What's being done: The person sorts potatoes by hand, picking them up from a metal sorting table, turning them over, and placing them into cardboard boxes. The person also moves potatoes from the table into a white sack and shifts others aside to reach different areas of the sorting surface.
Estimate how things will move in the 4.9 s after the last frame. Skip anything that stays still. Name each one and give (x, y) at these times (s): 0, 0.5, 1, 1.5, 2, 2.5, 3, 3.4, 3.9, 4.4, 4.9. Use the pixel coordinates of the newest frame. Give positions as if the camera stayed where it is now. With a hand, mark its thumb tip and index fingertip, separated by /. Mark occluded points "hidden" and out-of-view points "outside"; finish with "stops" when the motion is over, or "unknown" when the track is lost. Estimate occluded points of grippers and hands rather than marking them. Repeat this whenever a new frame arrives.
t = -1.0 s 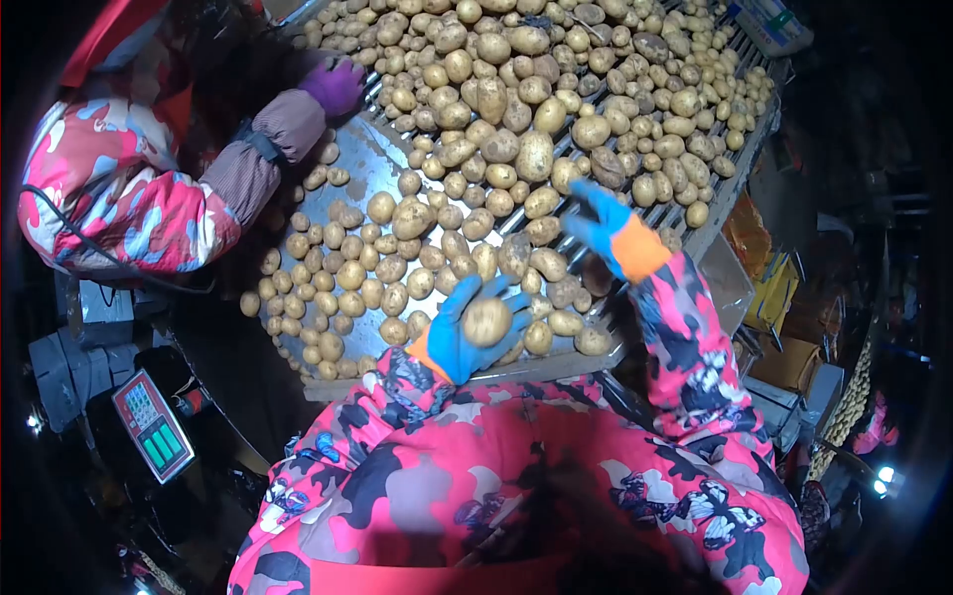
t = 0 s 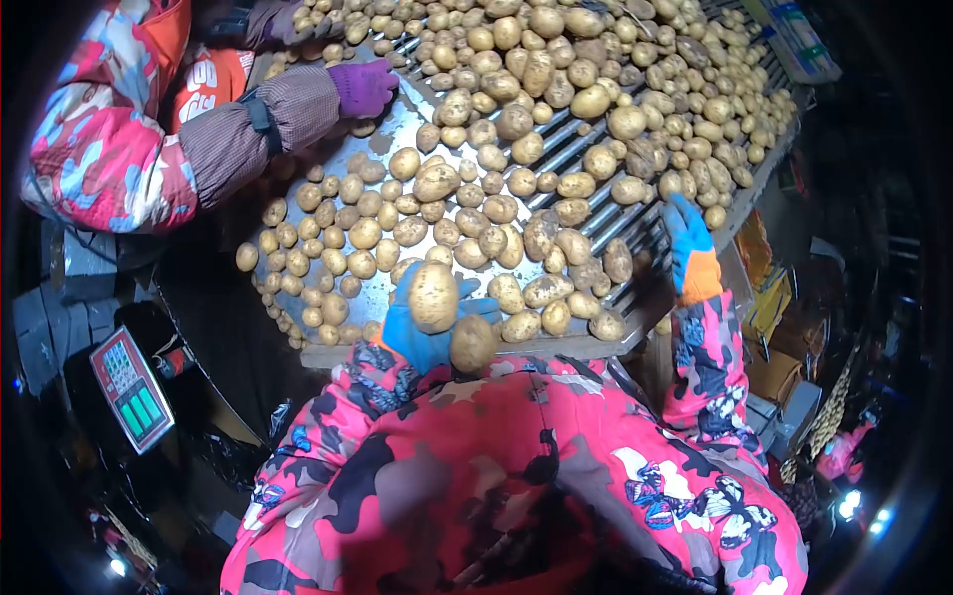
round brownish potato: (474, 345) (428, 338) (437, 345) (454, 331) (476, 357) (439, 333) (394, 364) (409, 371) (626, 388) (769, 433) hidden
large oval yellow potato: (432, 297) (380, 303) (387, 309) (400, 273) (442, 297) (393, 280) (343, 328) (358, 332) (616, 328) (785, 409) hidden
long dirt-speckled potato: (541, 235) (541, 235) (554, 203) (465, 271) (501, 311) (448, 277) (390, 309) (409, 318) hidden hidden hidden
medium oval yellow potato: (555, 317) (555, 317) (555, 317) (555, 317) (555, 317) (555, 317) (555, 317) (530, 299) (630, 354) (754, 426) (784, 455)
left hand: (408, 269)/(468, 274) (361, 279)/(424, 274) (361, 287)/(430, 277) (390, 264)/(422, 245) (416, 279)/(460, 274) (401, 259)/(446, 256) (321, 308)/(366, 290) (330, 306)/(382, 289) (633, 315)/(646, 329) (769, 394)/(761, 388) (544, 238)/(566, 242)
right hand: (664, 213)/(663, 197) (635, 239)/(654, 208) (568, 188)/(536, 197) (631, 187)/(648, 158) (508, 309)/(491, 283) (749, 269)/(768, 246) (525, 283)/(537, 257) (532, 306)/(516, 295) (648, 361)/(631, 324) (767, 433)/(763, 420) (796, 448)/(799, 452)

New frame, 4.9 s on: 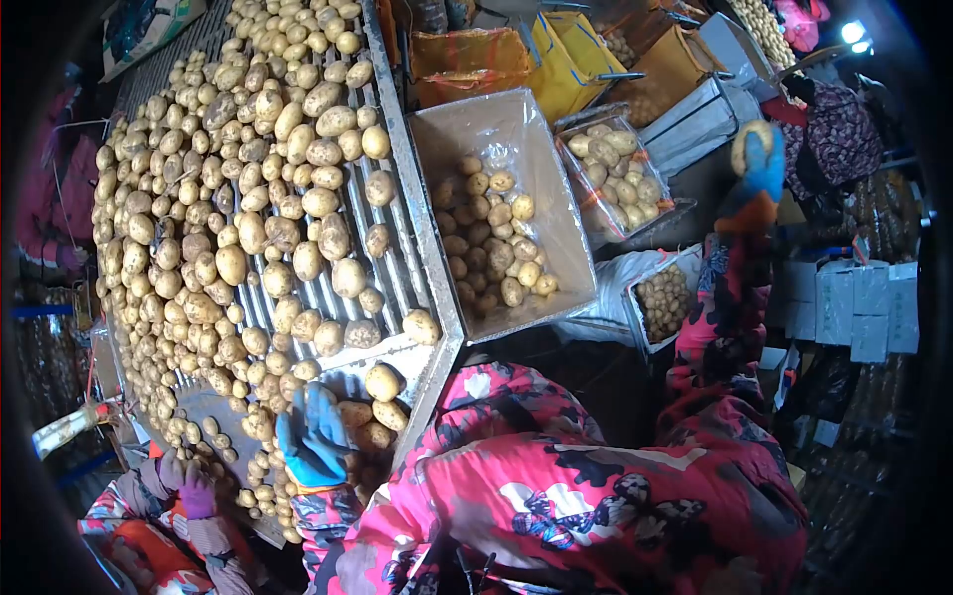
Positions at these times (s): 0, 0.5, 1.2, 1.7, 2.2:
left hand: (280, 415)/(298, 386) (303, 403)/(327, 377) (318, 471)/(333, 443) (350, 516)/(356, 490) (561, 422)/(577, 407)
right hand: (748, 136)/(759, 128) (639, 217)/(662, 199) (538, 317)/(538, 309) (481, 333)/(478, 326) (633, 383)/(628, 380)

